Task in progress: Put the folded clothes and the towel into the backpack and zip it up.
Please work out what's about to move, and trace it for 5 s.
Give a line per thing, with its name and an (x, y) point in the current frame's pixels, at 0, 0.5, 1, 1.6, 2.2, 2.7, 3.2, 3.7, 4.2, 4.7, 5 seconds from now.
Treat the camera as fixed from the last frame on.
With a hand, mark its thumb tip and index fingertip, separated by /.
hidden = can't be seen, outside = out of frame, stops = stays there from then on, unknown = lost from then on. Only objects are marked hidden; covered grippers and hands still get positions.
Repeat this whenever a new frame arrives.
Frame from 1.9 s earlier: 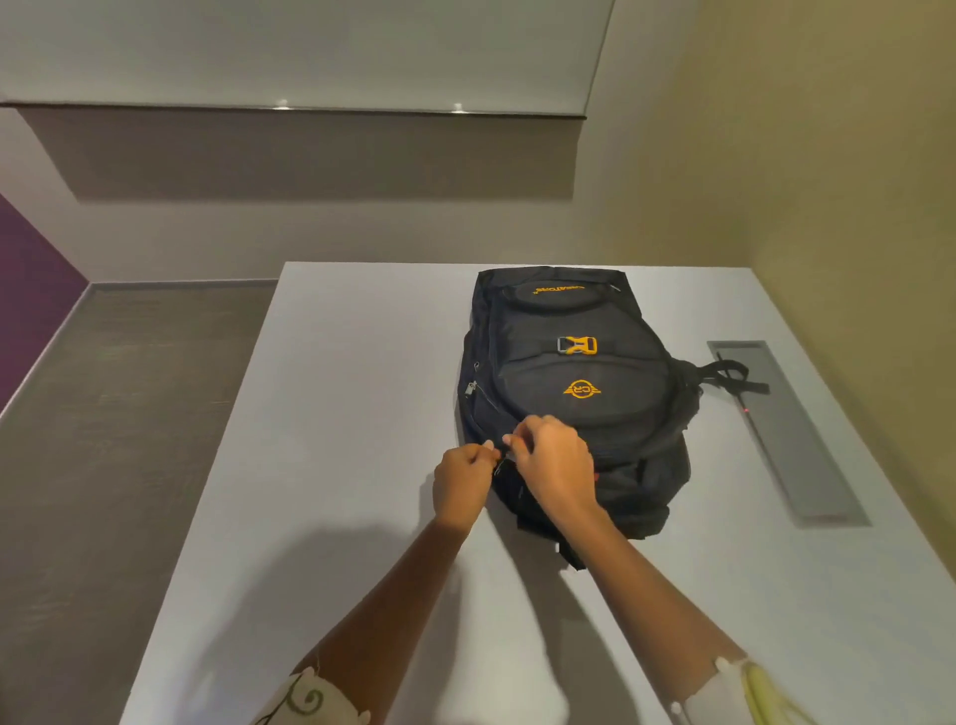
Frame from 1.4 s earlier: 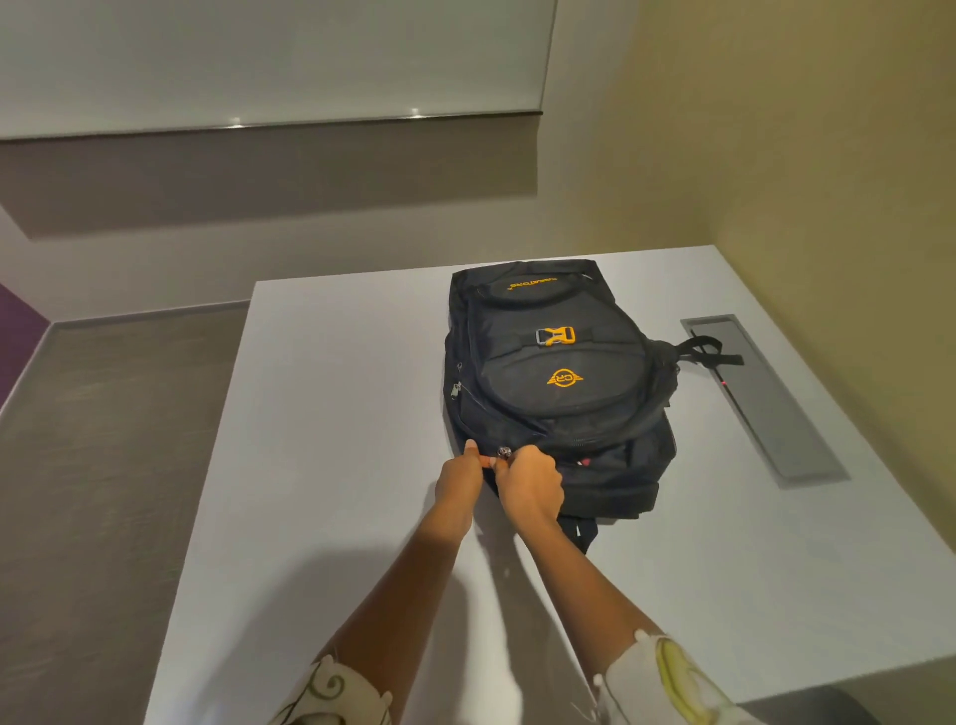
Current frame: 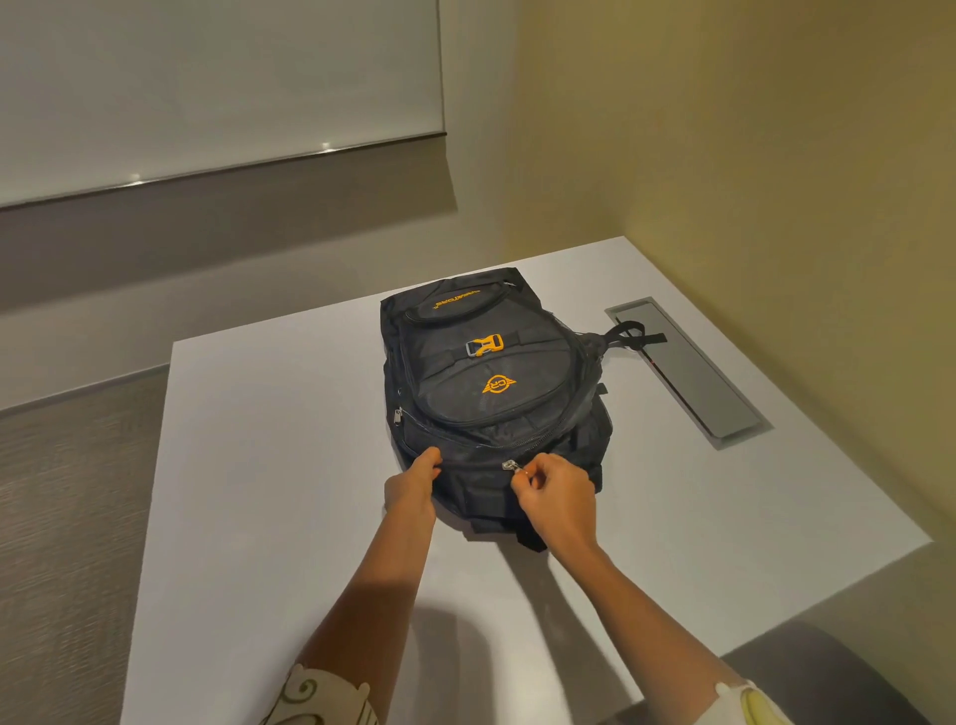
black backpack with orange logo: (493, 398) (494, 398) (493, 398) (492, 398) (495, 394) (498, 390) (501, 389) (498, 392) (489, 398) (489, 411) (487, 419)
left hand: (440, 449)/(430, 470) (513, 478)/(504, 463) (514, 477)/(507, 467) (525, 473)/(513, 459) (563, 450)/(551, 443) (589, 438)/(570, 418) (597, 416)/(590, 407) (599, 404)/(591, 402) (600, 417)/(589, 409) (433, 328)/(410, 334) (418, 345)/(399, 366)
right hand: (524, 473)/(532, 488) (545, 468)/(550, 475) (549, 467)/(554, 474) (591, 443)/(595, 445) (607, 435)/(608, 439) (621, 408)/(624, 410) (624, 406)/(625, 409) (623, 368)/(625, 374) (608, 348)/(612, 354) (559, 307)/(573, 329) (530, 312)/(551, 317)

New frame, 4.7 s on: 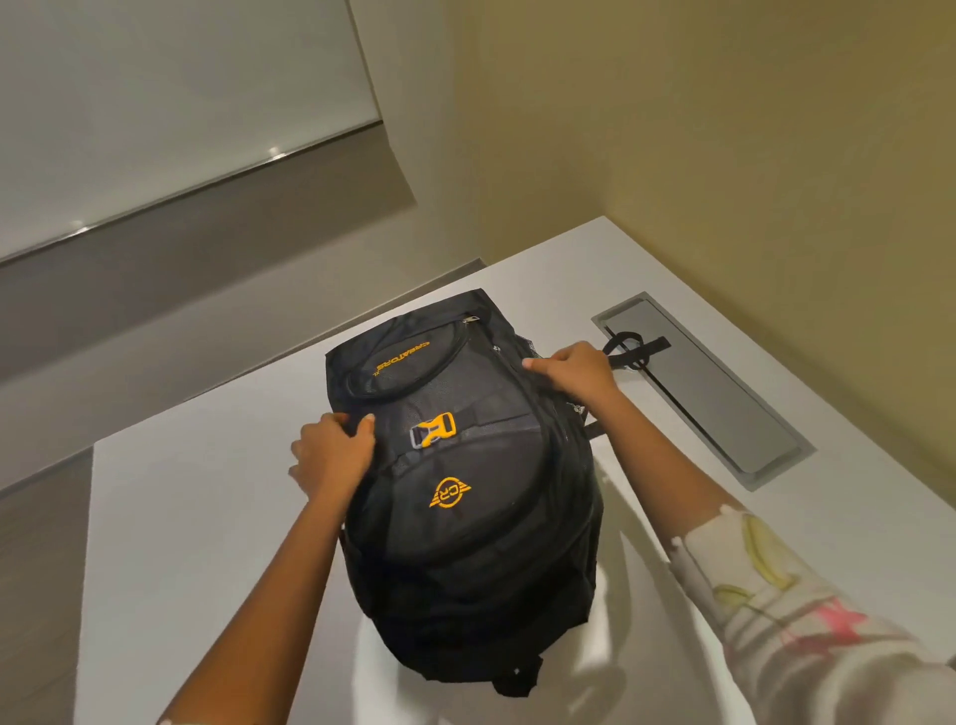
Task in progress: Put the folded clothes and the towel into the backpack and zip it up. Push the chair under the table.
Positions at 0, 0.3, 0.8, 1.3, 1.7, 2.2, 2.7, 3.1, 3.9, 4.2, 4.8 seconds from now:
black backpack with orange logo: (463, 486) (465, 490) (474, 478) (607, 414) (690, 422) (682, 424) (678, 413) (664, 402) stops
left hand: (366, 417)/(342, 424) (357, 432)/(341, 457) (359, 445)/(356, 457) (502, 392)/(496, 405) (586, 379)/(574, 402) (603, 385)/(592, 398) (694, 420)/(653, 391) (748, 507)/(707, 463) outside outside unknown
right hand: (526, 359)/(548, 383) (490, 366)/(521, 363) (508, 352)/(526, 356) (637, 265)/(653, 268) (743, 290)/(755, 293) (754, 298)/(759, 300) (801, 358)/(805, 349) (860, 464)/(861, 455) outside outside unknown

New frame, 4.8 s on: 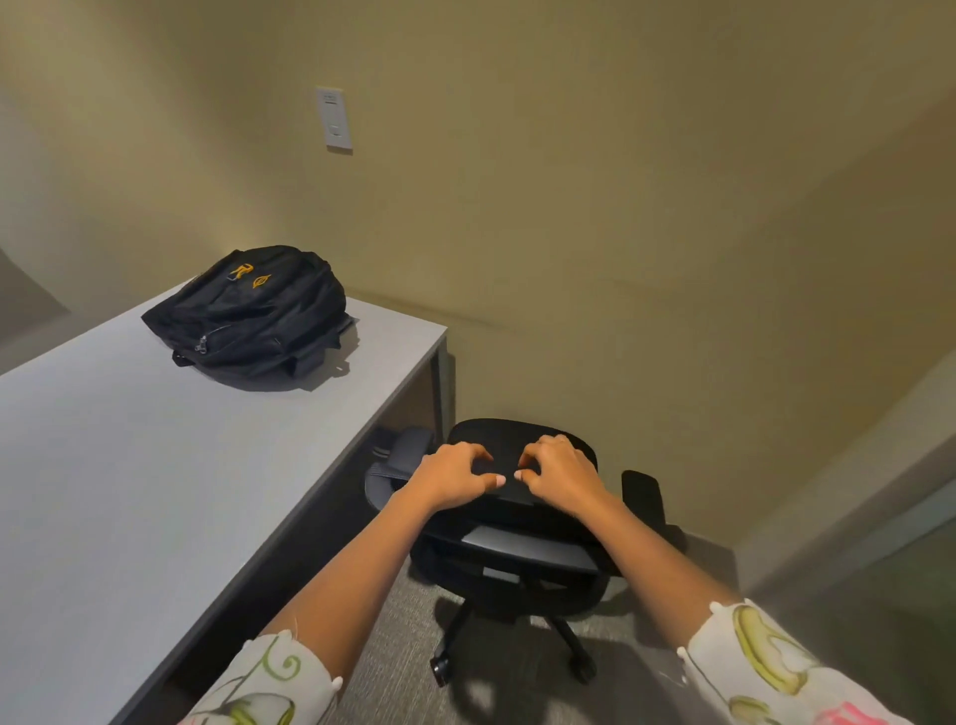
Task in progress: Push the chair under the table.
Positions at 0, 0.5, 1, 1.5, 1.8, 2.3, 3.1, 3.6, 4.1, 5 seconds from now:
black office chair: (515, 526) (526, 551) (536, 597) (550, 652) (541, 683) (502, 680) (429, 593) (375, 542) (372, 500) (325, 487)
left hand: (507, 477)/(490, 459) (526, 536)/(490, 517) (555, 596)/(503, 552) (589, 661)/(515, 625) (575, 684)/(506, 675) (555, 644)/(485, 639) (472, 523)/(419, 548) (407, 475)/(359, 503) (368, 448)/(328, 481) (325, 450)/(287, 476)
right hand: (516, 471)/(522, 465) (526, 527)/(541, 522) (556, 570)/(564, 570) (581, 620)/(574, 611) (572, 640)/(559, 630) (546, 596)/(536, 595) (460, 492)/(494, 503) (396, 449)/(424, 459) (359, 426)/(382, 437) (318, 428)/(324, 442)

